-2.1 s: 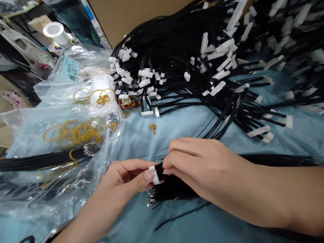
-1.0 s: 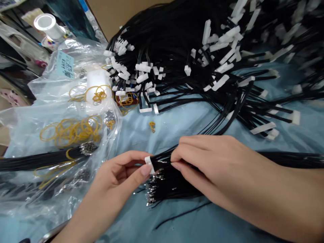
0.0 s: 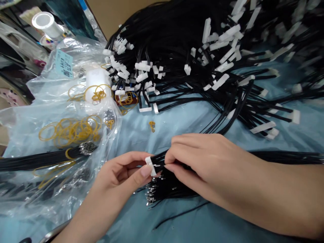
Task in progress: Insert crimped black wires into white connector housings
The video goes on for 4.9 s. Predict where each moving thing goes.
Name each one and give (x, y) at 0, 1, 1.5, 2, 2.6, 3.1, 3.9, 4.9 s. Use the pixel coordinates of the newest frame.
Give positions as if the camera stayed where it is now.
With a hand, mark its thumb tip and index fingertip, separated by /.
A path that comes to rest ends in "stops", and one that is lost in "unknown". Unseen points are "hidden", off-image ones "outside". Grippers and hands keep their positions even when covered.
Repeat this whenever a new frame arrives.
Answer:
white connector housing with black wires: (151, 166) (149, 169) (153, 172) (152, 170) (151, 168) stops
left hand: (155, 162)/(155, 157) (155, 165)/(154, 159) (159, 169)/(159, 167) (159, 168)/(156, 161) (156, 164)/(155, 156) (157, 165)/(157, 151) (157, 165)/(156, 161) (159, 170)/(159, 165)
right hand: (176, 164)/(173, 173) (177, 180)/(170, 178) (173, 181)/(166, 177) (178, 176)/(165, 173) (179, 183)/(170, 176) (175, 189)/(169, 180) (174, 181)/(172, 176) (178, 166)/(173, 173)

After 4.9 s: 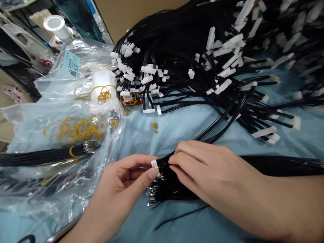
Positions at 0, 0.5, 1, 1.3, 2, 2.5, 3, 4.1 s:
white connector housing with black wires: (155, 167) (154, 167) (155, 164) (155, 169) (155, 170) (151, 162) (150, 161) (154, 166)
crimped black wire: hidden hidden hidden hidden hidden hidden (172, 170) (168, 163)
left hand: (162, 170)/(162, 165) (166, 156)/(164, 149) (166, 183)/(162, 159) (161, 208)/(159, 167) (157, 202)/(160, 168) (155, 167)/(158, 159) (155, 156)/(153, 153) (159, 164)/(158, 158)
right hand: (180, 167)/(176, 174) (180, 175)/(169, 172) (182, 169)/(170, 170) (190, 175)/(178, 180) (186, 177)/(176, 179) (188, 186)/(180, 188) (185, 168)/(183, 177) (184, 163)/(185, 175)

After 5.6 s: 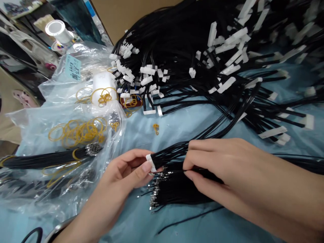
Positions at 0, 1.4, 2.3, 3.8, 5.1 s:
white connector housing with black wires: (151, 163) (151, 163) (152, 166) (156, 169) (159, 170)
crimped black wire: (180, 171) hidden (168, 170) (173, 173) (172, 173)
left hand: (157, 161)/(155, 156) (156, 161)/(156, 156) (157, 163)/(156, 157) (161, 165)/(161, 158) (162, 166)/(158, 149)

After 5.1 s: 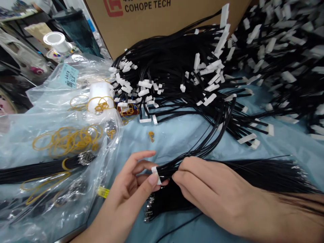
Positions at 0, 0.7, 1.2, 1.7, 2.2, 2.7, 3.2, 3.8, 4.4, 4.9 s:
white connector housing with black wires: (156, 175) (159, 179) (152, 170) (152, 170) (152, 171) (152, 171) (154, 171) (154, 173) (154, 174) (156, 175)
crimped black wire: hidden hidden hidden (173, 182) (172, 174) (172, 172) (174, 177) (174, 182) (176, 173) (175, 174)
left hand: (159, 170)/(155, 155) (161, 163)/(158, 152) (156, 166)/(155, 158) (156, 166)/(154, 158) (156, 166)/(155, 159) (155, 168)/(154, 161) (158, 166)/(156, 159) (158, 170)/(157, 162) (157, 172)/(156, 165) (160, 174)/(157, 165)
right hand: (182, 181)/(175, 184) (182, 183)/(170, 184) (187, 186)/(181, 188) (189, 183)/(179, 185) (193, 177)/(181, 177) (194, 176)/(180, 175) (197, 182)/(181, 179) (194, 186)/(180, 185) (193, 177)/(184, 181) (193, 177)/(182, 180)

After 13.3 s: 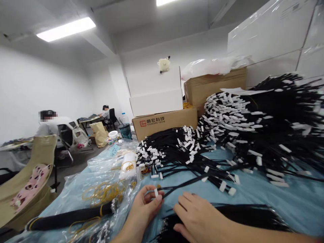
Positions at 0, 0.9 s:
white connector housing with black wires: (156, 193) (161, 203)
left hand: (166, 193)/(156, 190) (168, 200)/(164, 200)
right hand: (175, 225)/(178, 218) (180, 200)/(180, 206)

